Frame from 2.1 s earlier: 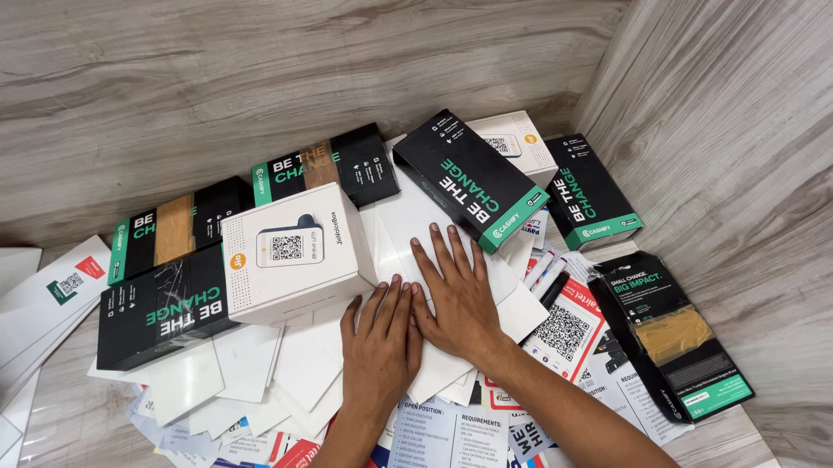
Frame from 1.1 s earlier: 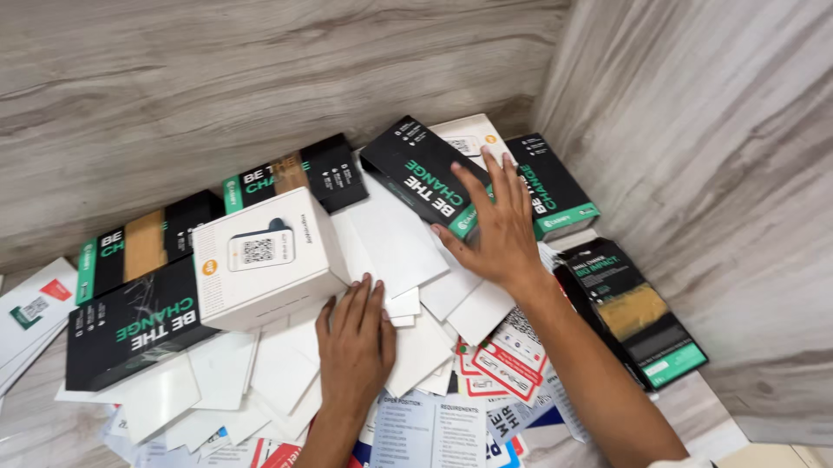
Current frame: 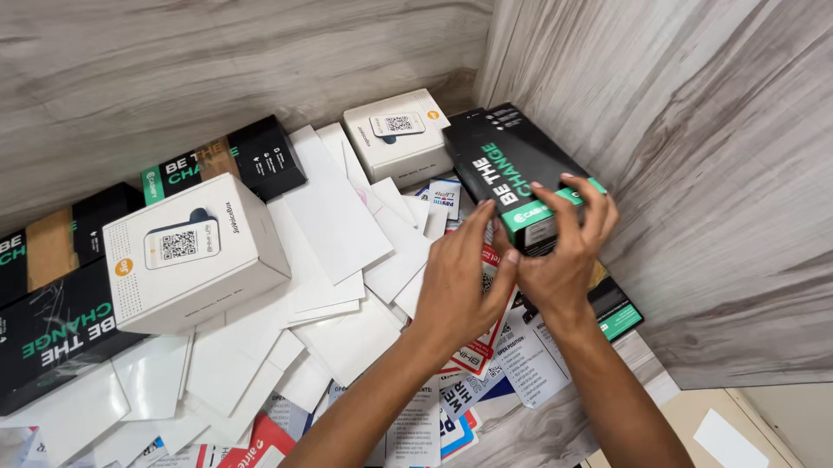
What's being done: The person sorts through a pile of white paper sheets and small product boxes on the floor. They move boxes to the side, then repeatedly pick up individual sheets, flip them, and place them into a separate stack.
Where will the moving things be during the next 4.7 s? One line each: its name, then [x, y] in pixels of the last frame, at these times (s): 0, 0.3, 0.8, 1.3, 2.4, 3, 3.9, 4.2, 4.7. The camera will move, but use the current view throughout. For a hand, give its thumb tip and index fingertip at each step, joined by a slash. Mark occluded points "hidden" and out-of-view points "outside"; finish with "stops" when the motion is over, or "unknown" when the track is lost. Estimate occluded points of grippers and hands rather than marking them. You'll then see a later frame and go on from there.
black and green Cashify box: [521, 172] [533, 185] [508, 165] [490, 137] [494, 129] [494, 129] [494, 129] hidden hidden
black taped 'Small Change Big Impact' box: [609, 306] [609, 306] [609, 306] [609, 306] [580, 276] [580, 225] [501, 127] [492, 106] [486, 103]
left hand: [510, 258]/[488, 206] [521, 244]/[501, 202] [505, 229]/[503, 203] [484, 196]/[489, 166] [541, 250]/[513, 237] [527, 176]/[509, 163] [463, 125]/[448, 110] [456, 132]/[447, 114] [458, 147]/[442, 108]
right hand: [498, 227]/[537, 191] [507, 225]/[540, 195] [510, 227]/[523, 185] [528, 200]/[502, 160] [581, 355]/[587, 284] [582, 315]/[582, 269] [498, 198]/[490, 167] [505, 174]/[495, 144] [496, 171]/[485, 138]

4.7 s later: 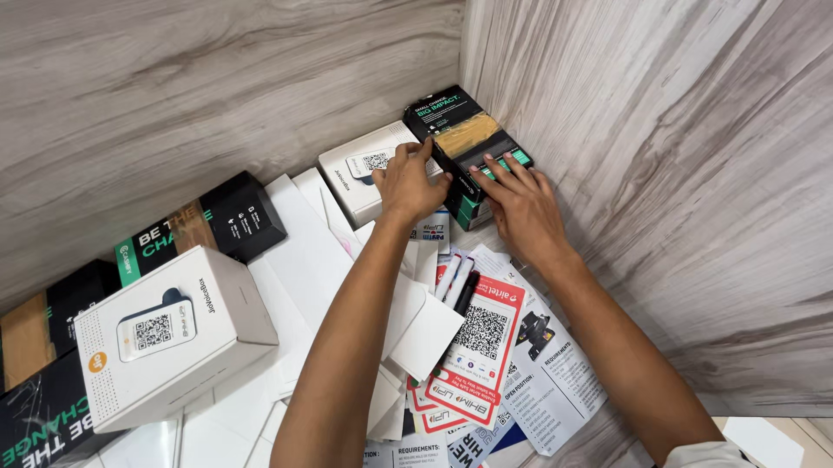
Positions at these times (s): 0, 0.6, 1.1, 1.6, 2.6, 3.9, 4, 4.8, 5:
black taped 'Small Change Big Impact' box: [467, 139] [474, 159] [474, 159] [474, 159] hidden hidden hidden hidden hidden
black Cashify box with thin brown tape: [199, 227] [199, 227] [218, 227] [395, 250] [468, 161] [480, 125] [478, 136] stops
black Cashify box with clear tape: [49, 419] [49, 419] [49, 419] [49, 419] [49, 419] [49, 419] [49, 419] outside [20, 464]
left hand: [448, 180]/[427, 140] [328, 224]/[315, 180] [313, 226]/[250, 196] [465, 302]/[446, 259] [500, 223]/[476, 199] [498, 199]/[483, 148] [489, 222]/[462, 147] outside outside
right hand: [490, 202]/[474, 169] [451, 262]/[458, 218] [478, 278]/[469, 252] [452, 311]/[478, 254] [491, 247]/[525, 197] [486, 250]/[505, 197] [486, 254]/[500, 204] outside/[279, 444] outside

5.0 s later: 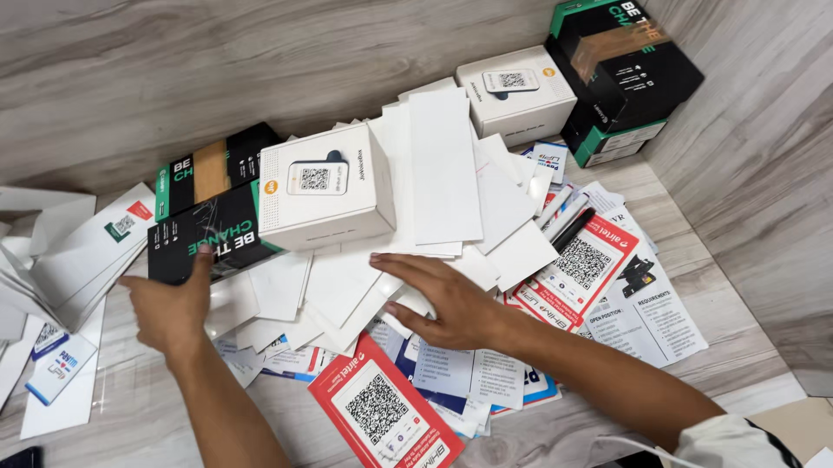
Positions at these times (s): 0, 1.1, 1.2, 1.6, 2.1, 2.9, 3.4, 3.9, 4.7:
black Cashify box with clear tape: [212, 238] [202, 229] [292, 235] [470, 190] [633, 96] [711, 12] outside outside outside
left hand: [213, 254]/[121, 283] [96, 256]/[48, 231] [198, 214]/[168, 191] [413, 209]/[364, 181] [606, 214]/[566, 152] [673, 115]/[640, 64] [643, 89]/[615, 44] [493, 153]/[487, 112] [276, 184]/[223, 151]
right hand: [388, 312]/[373, 263] [377, 327]/[405, 233] [395, 327]/[413, 241] [483, 310]/[527, 214] [583, 204]/[657, 143] [637, 161]/[703, 97] [609, 136]/[672, 67] [512, 214]/[525, 162] [489, 236]/[493, 196]

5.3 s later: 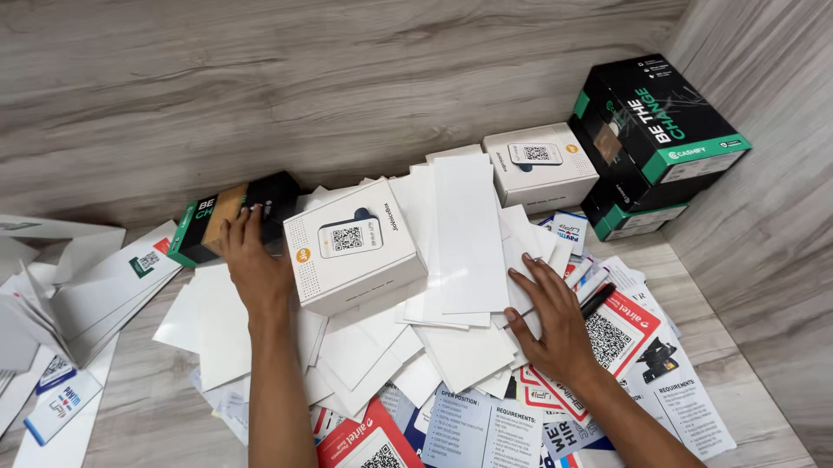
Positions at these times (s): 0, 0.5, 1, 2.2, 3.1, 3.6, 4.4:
black Cashify box with wide brown tape: [232, 217] [290, 156] [546, 251] [695, 107] [682, 91] stops
white Jio box with QR code: [354, 246] [354, 246] [354, 246] [354, 246] [354, 246] [360, 248] [529, 121]
left hand: [286, 227]/[253, 206] [267, 207]/[247, 178] [577, 324]/[558, 278] [701, 173]/[664, 133] [352, 234]/[292, 211] [342, 270]/[316, 277] [515, 147]/[476, 121]
right hand: [509, 310]/[514, 271] [518, 309]/[533, 266] [603, 289]/[591, 256] [675, 189]/[752, 150] [478, 279]/[486, 223] [415, 297]/[414, 240] [528, 177]/[580, 120]

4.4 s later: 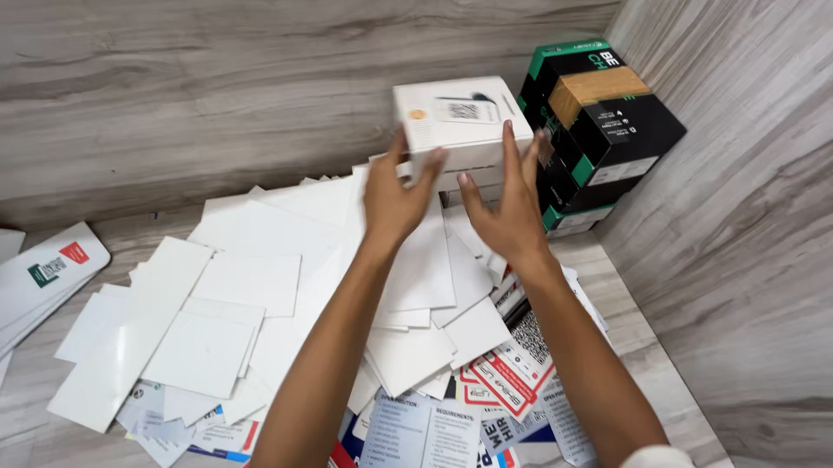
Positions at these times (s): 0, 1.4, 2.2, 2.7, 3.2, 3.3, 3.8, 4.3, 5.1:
white Jio box with QR code: [462, 124] [484, 139] stops
bunch of white sheets: [163, 319] [163, 319] [163, 319] [156, 315] [191, 333] [193, 334] [225, 334] [220, 343] [227, 317]
left hand: [445, 150]/[408, 121] [416, 379]/[369, 316] [386, 365]/[337, 300] [180, 362]/[88, 368] [199, 342]/[113, 348] [202, 345]/[114, 351] [259, 344]/[160, 316] [256, 369]/[187, 318] [272, 312]/[191, 281]
right hand: [461, 181]/[511, 124] [507, 333]/[503, 284] [426, 363]/[421, 308] stops

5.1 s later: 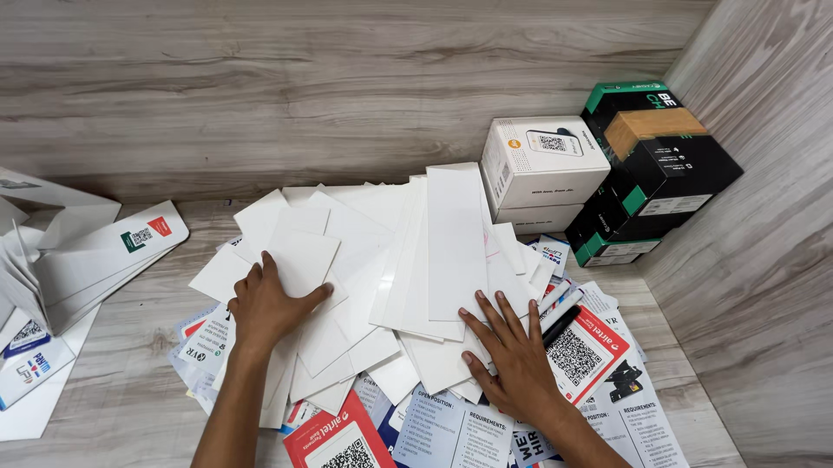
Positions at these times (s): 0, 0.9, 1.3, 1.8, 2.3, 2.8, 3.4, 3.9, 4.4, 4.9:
bunch of white sheets: [284, 299] [281, 285] [285, 295] [179, 199] [332, 244] [432, 293] [492, 379] [469, 350] [451, 356] [491, 360]
left hand: [330, 297]/[264, 260] [319, 301]/[250, 257] [322, 278]/[247, 249] [264, 234]/[144, 226] [383, 305]/[275, 247] [481, 350]/[389, 291] [484, 410]/[469, 365] [479, 388]/[498, 382] [477, 421]/[472, 386] [487, 458]/[484, 405]
right hand: [466, 356]/[463, 312] [465, 354]/[462, 313] [464, 356]/[463, 313] [465, 357]/[464, 312] [527, 351]/[535, 278] [516, 375]/[518, 333] [494, 411]/[515, 366] [502, 388]/[511, 337] [476, 431]/[481, 370] [516, 444]/[530, 371]

